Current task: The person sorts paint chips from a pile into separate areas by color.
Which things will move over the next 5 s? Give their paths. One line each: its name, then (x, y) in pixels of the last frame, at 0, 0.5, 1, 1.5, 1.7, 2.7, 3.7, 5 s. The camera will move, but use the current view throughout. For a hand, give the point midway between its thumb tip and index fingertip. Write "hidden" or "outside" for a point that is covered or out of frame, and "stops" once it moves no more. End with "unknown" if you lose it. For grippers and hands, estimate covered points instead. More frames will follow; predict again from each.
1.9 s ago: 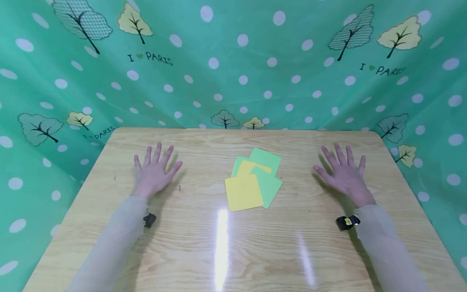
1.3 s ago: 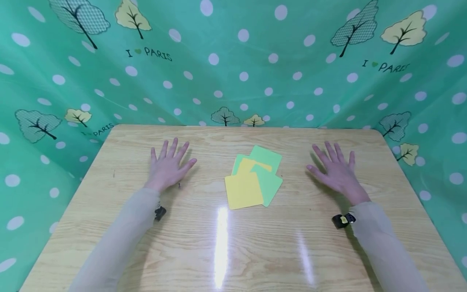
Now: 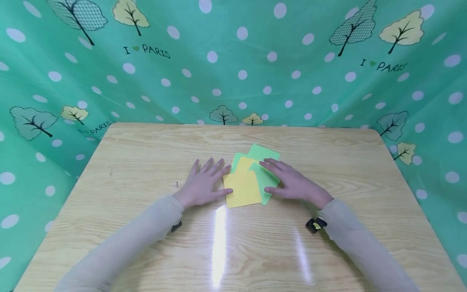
yellow paint chip: (242, 189) (242, 189) (242, 189) (242, 189) (242, 189) (244, 182) (254, 176) (294, 171)
left hand: (228, 178) (230, 186) (229, 189) unknown
right hand: (260, 177) (252, 183) (249, 187) (249, 188) (249, 188) (251, 182) (263, 176) (305, 172)

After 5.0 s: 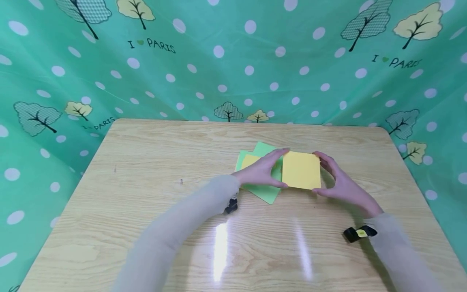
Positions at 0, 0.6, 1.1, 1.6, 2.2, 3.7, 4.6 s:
yellow paint chip: (301, 170) (325, 166) (333, 164) (331, 163) (326, 167) stops
left hand: (287, 168) (311, 164) (319, 162) (319, 161) (313, 165) (306, 159) (271, 172)
right hand: (313, 172) (337, 168) (343, 163) (339, 163) (333, 166) (329, 162) (313, 169)

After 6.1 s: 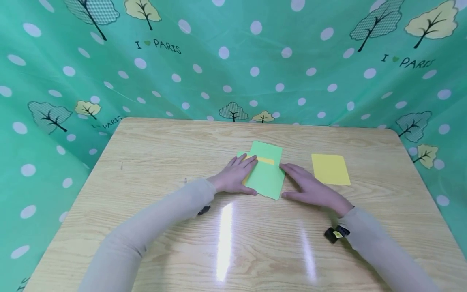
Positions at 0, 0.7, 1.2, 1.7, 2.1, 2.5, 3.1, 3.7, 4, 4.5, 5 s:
green paint chip: (266, 179) (266, 178) (266, 177) (267, 178) (266, 177) (264, 174) (258, 173) (246, 170) (242, 168) (229, 166) (213, 165)
left hand: (255, 177) (254, 177) (252, 175) (253, 177) (251, 175) (250, 174) (243, 172) (231, 171) (226, 168) (213, 166) (197, 165)
right hand: (280, 179) (275, 180) (276, 179) (277, 179) (276, 178) (276, 176) (271, 174) (258, 171) (253, 169) (240, 166) (223, 165)

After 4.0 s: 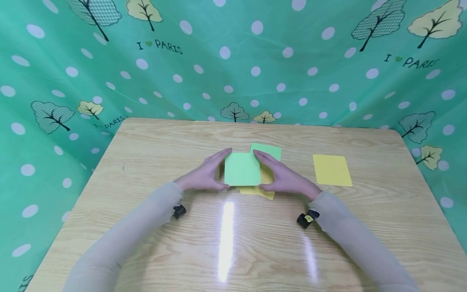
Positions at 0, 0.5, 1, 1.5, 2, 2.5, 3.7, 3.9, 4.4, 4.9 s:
green paint chip: (242, 169) (230, 167) (214, 165) (203, 165) (200, 164) stops
left hand: (227, 169) (214, 166) (199, 165) (189, 165) (186, 163) (189, 161) (220, 162) (228, 163) (242, 167) (252, 174)
right hand: (254, 170) (241, 167) (224, 165) (212, 164) (207, 165) (204, 163) (231, 158) (238, 158) (254, 164) (265, 171)

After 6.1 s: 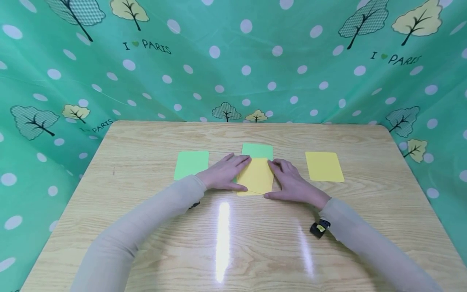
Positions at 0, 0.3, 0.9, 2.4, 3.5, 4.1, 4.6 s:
yellow paint chip: (255, 176) (255, 175) (256, 172) (282, 165) (316, 165) (329, 165) (328, 166)
right hand: (265, 178) (265, 176) (267, 175) (295, 167) (327, 168) (339, 168) (337, 169)

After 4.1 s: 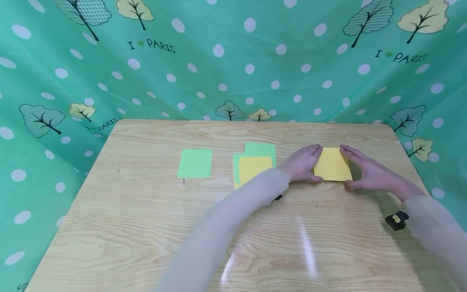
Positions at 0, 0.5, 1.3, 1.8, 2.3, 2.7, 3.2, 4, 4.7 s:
left hand: (322, 164) (321, 166) (315, 163) (298, 153) (272, 152) (259, 162) (243, 170) unknown
right hand: (342, 167) (340, 168) (341, 167) (337, 163) (321, 164) (308, 167) (299, 168) (281, 172) (264, 174)

